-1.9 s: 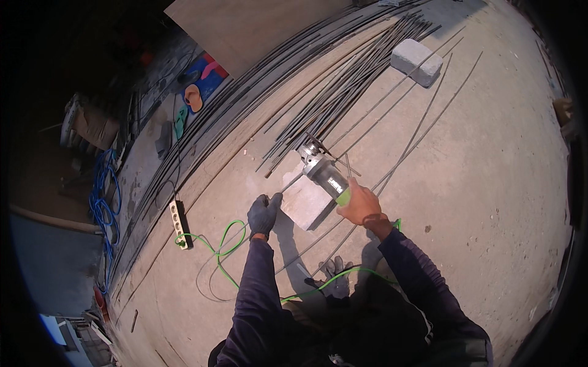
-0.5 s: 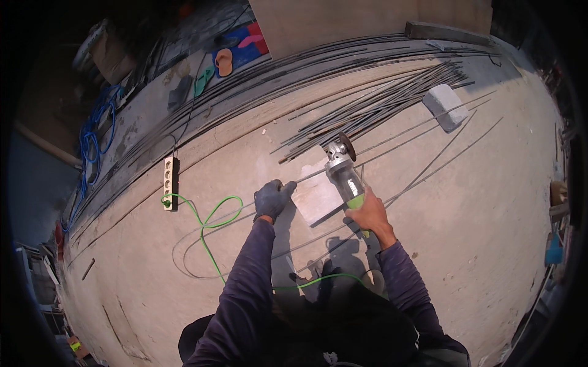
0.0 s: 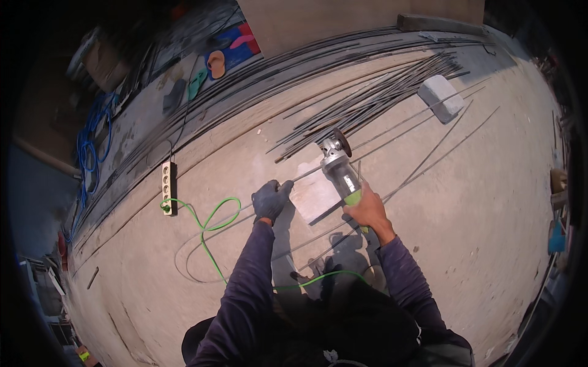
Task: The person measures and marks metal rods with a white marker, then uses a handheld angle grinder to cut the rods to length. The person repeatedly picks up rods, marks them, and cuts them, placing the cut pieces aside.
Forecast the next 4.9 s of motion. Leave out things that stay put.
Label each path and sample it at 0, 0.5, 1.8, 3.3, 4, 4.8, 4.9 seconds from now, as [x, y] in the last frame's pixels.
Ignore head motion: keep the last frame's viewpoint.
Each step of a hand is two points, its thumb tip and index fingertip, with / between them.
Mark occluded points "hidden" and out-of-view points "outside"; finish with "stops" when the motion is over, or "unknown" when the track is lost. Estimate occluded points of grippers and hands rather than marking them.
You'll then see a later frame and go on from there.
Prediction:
green and grey angle grinder: [342, 176] [340, 174] [340, 174] [340, 174] [341, 173] [443, 201] [444, 201]
long bent metal rod: [266, 195] [269, 195] [270, 196] [270, 196] [270, 197] [313, 178] [313, 178]
straight metal rod piece: [419, 114] [419, 113] [418, 114] [417, 114] [417, 114] [432, 106] [434, 109]
left hand: [291, 183]/[279, 195] [290, 184]/[278, 194] [289, 184]/[278, 195] [288, 185]/[277, 195] [289, 185]/[278, 195] [380, 139]/[369, 134] [381, 135]/[372, 138]
right hand: [346, 209]/[360, 187] [345, 207]/[360, 185] [345, 208]/[359, 186] [345, 207]/[357, 186] [344, 206]/[357, 185] [427, 217]/[431, 210] [427, 218]/[432, 211]

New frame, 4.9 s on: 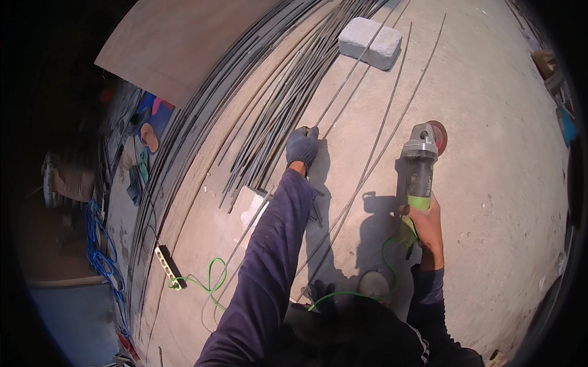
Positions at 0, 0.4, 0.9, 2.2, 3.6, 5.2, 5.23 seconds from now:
green and grey angle grinder: [420, 174] [411, 175] [414, 179] [407, 184] [295, 216] [296, 210] [297, 210]
long bent metal rod: [239, 243] [239, 243] [239, 243] [195, 247] [242, 256] stops
straight metal rod piece: [354, 68] [300, 70] hidden hidden hidden hidden hidden
left hand: [315, 130]/[309, 135] [284, 115]/[282, 127] [238, 177]/[226, 179] [201, 232]/[199, 234] [254, 243]/[250, 248] stops
right hand: [404, 208]/[409, 192] [400, 208]/[406, 194] [401, 208]/[405, 195] [397, 223]/[400, 204] [314, 246]/[319, 217] [316, 245]/[323, 213] [316, 244]/[323, 213]

